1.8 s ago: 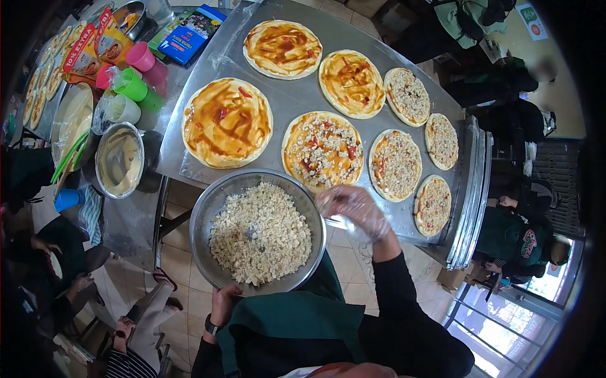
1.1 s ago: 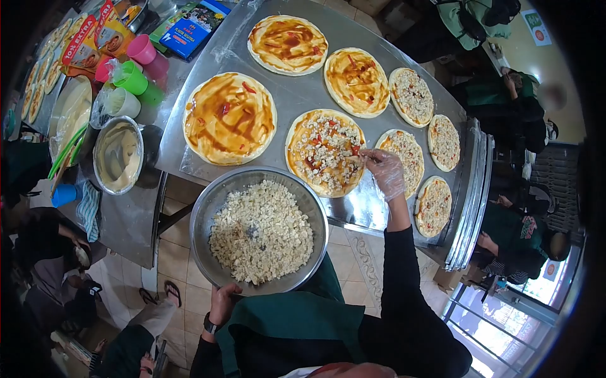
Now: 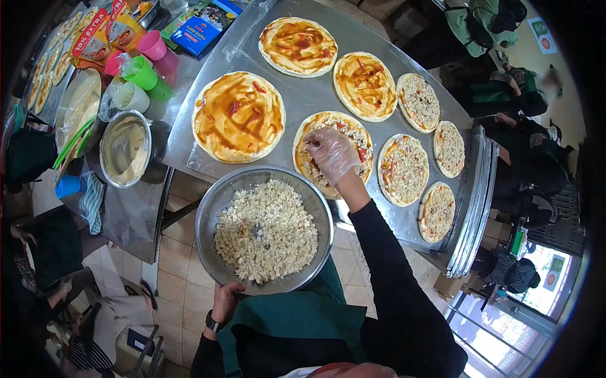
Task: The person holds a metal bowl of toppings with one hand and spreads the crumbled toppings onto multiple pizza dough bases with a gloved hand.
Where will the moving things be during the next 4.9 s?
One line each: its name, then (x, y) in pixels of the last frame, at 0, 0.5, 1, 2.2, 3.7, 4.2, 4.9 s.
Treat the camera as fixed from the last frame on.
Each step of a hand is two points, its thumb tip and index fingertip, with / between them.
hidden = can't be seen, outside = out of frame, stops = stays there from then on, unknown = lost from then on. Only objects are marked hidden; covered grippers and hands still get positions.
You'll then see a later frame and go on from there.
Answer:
left hand: (239, 289)/(240, 289) (234, 281)/(241, 285) (236, 285)/(239, 289) (236, 288)/(240, 289) (226, 279)/(241, 286) (240, 286)/(241, 289) (235, 277)/(242, 287)
right hand: (311, 145)/(310, 141) (287, 237)/(282, 227) (284, 271)/(280, 265) (346, 173)/(345, 168) (281, 266)/(276, 258) (321, 226)/(315, 215) (370, 153)/(368, 149)

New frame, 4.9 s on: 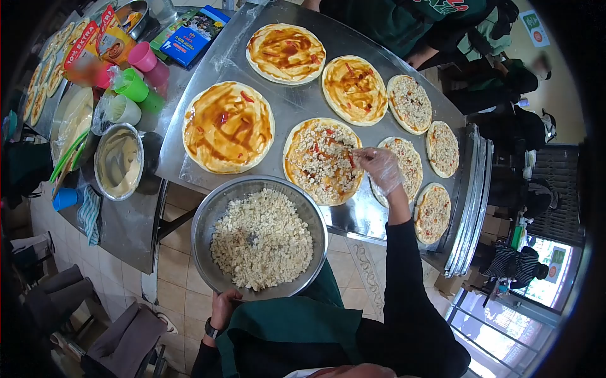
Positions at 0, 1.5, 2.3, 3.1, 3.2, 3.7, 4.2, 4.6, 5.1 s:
metal bowl of crumbled toppings: (259, 238) (259, 237) (260, 237) (260, 236) (260, 237) (239, 254) (214, 234) (206, 200) (194, 173)
left hand: (230, 286)/(238, 296) (235, 295)/(234, 288) (233, 288)/(239, 290) (236, 293)/(236, 287) (236, 293)/(236, 287) (221, 312)/(217, 294) (204, 297)/(178, 266) (195, 271)/(163, 237) (167, 247)/(145, 203)
right hand: (360, 159)/(358, 154) (321, 218)/(317, 207) (278, 274)/(274, 266) (321, 145)/(318, 140) (321, 154)/(316, 149) (215, 265)/(199, 234) (233, 271)/(219, 262) (211, 219)/(194, 210) (139, 241)/(132, 205)

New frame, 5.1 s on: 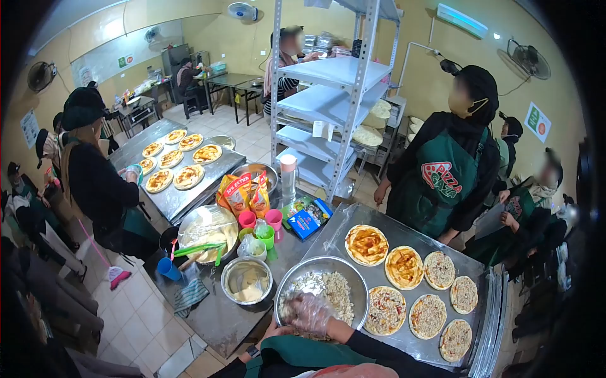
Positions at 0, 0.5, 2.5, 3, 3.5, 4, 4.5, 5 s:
metal bowl of crumbled toppings: (321, 301) (321, 300) hidden hidden (290, 304) (292, 301) (296, 309) (297, 310)
right hand: (290, 320)/(289, 304) (319, 330)/(315, 318) unknown

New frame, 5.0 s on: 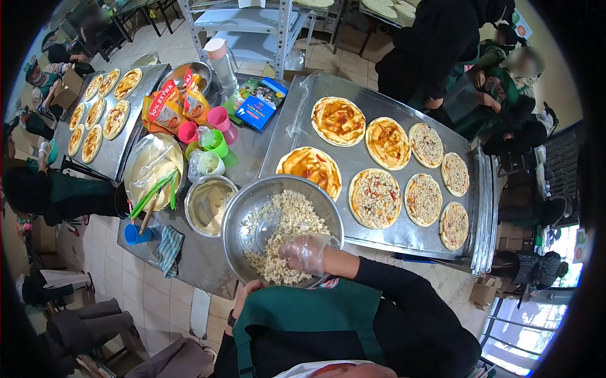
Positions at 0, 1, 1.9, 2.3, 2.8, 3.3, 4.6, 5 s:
metal bowl of crumbled toppings: (282, 232) (281, 256) (276, 253) (279, 254) stops
left hand: (266, 292)/(262, 293) (281, 305)/(282, 305) (265, 297)/(268, 301) (269, 299)/(269, 297) (268, 300)/(268, 297) (262, 295)/(270, 303) (268, 297)/(270, 295) (268, 296)/(270, 296)
right hand: (291, 260)/(289, 257) (300, 159)/(296, 155) (308, 193)/(304, 188) (292, 178)/(289, 173) (319, 195)/(314, 191) (308, 174)/(300, 168) (299, 233)/(296, 230) (314, 168)/(313, 163)

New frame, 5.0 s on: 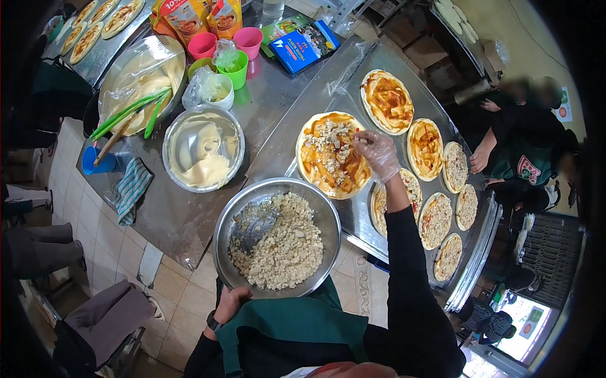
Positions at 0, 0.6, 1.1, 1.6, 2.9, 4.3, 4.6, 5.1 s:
left hand: (246, 291)/(248, 290) (246, 287)/(246, 292) (244, 292)/(245, 292) (245, 286)/(247, 288) (249, 288)/(249, 289) (247, 291)/(244, 295) (243, 290)/(241, 296) (236, 282)/(245, 294)
right hand: (358, 144)/(356, 138) (372, 136)/(369, 130) (372, 165)/(370, 157) (371, 172)/(371, 162) (360, 208)/(356, 197) (363, 187)/(360, 179) (349, 188)/(346, 181) (329, 171)/(323, 166)

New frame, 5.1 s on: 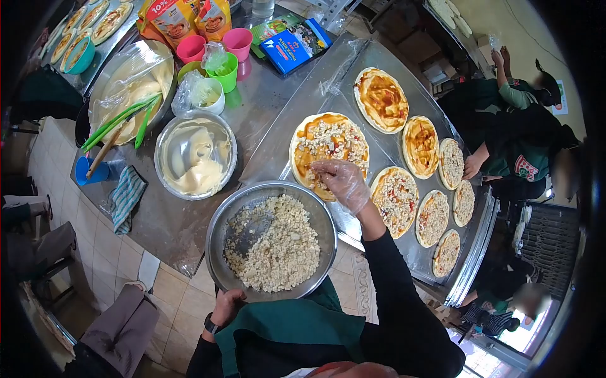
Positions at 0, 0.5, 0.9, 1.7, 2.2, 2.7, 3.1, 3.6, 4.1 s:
right hand: (323, 174)/(317, 169) (317, 151)/(314, 145) (321, 130)/(321, 124) (286, 260)/(277, 246) (295, 268)/(292, 259) (351, 183)/(350, 177) (347, 157)/(343, 149) (319, 128)/(316, 124) (361, 137)/(359, 133)

